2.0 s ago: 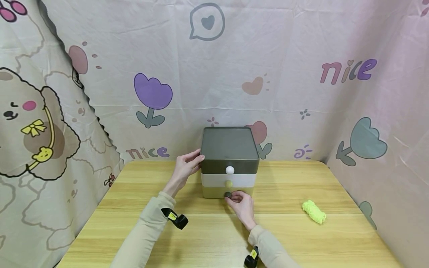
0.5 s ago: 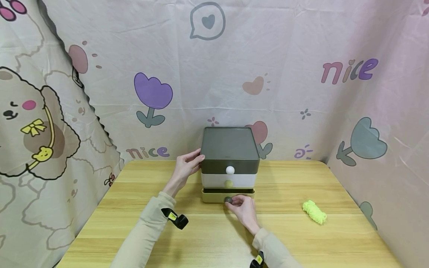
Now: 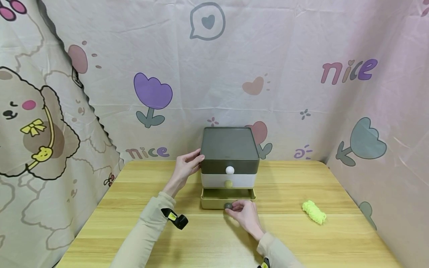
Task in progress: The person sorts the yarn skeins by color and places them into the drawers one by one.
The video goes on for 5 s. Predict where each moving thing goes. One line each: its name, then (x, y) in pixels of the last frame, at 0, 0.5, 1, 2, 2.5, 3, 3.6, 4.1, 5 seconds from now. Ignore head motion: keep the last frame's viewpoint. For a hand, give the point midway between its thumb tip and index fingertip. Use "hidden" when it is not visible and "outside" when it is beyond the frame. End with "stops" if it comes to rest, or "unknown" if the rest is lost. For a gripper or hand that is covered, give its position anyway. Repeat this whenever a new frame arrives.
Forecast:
olive-yellow drawer with gray knob: (228, 200) (228, 204) (228, 206) stops
right hand: (224, 212) (224, 219) (225, 222) (225, 228) (225, 227) (230, 226) (250, 220) (275, 209) (307, 202)

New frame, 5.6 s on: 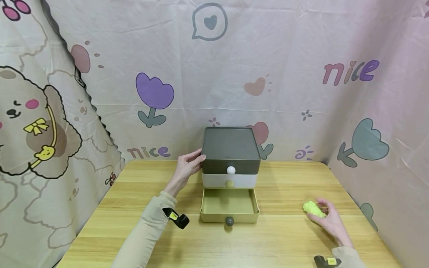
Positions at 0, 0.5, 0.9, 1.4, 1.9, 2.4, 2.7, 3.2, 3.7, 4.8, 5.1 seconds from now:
neon yellow yarn skein: (314, 211) (314, 210) (312, 208) (297, 201) (273, 196) (252, 195) (246, 196) (242, 198) (243, 207) stops
right hand: (311, 210) (311, 213) (309, 211) (295, 203) (271, 199) (249, 198) (241, 199) (238, 201) (239, 200) (246, 207) (245, 212)

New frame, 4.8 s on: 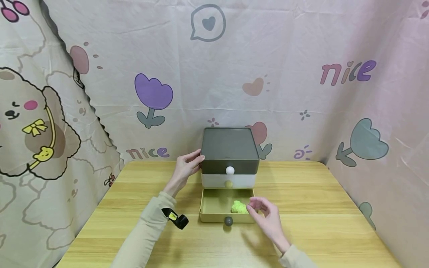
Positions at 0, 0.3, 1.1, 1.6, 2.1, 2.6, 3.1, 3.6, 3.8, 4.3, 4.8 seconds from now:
olive-yellow drawer with gray knob: (229, 209) (229, 209) (229, 209) (229, 209) (229, 209) (228, 210) (228, 209) (228, 205) (228, 202) (228, 197) (228, 195)
right hand: (245, 207) (244, 212) (234, 222) (228, 226) (225, 228) (224, 227) (225, 227) (226, 220) (225, 216) (225, 208) (225, 203)

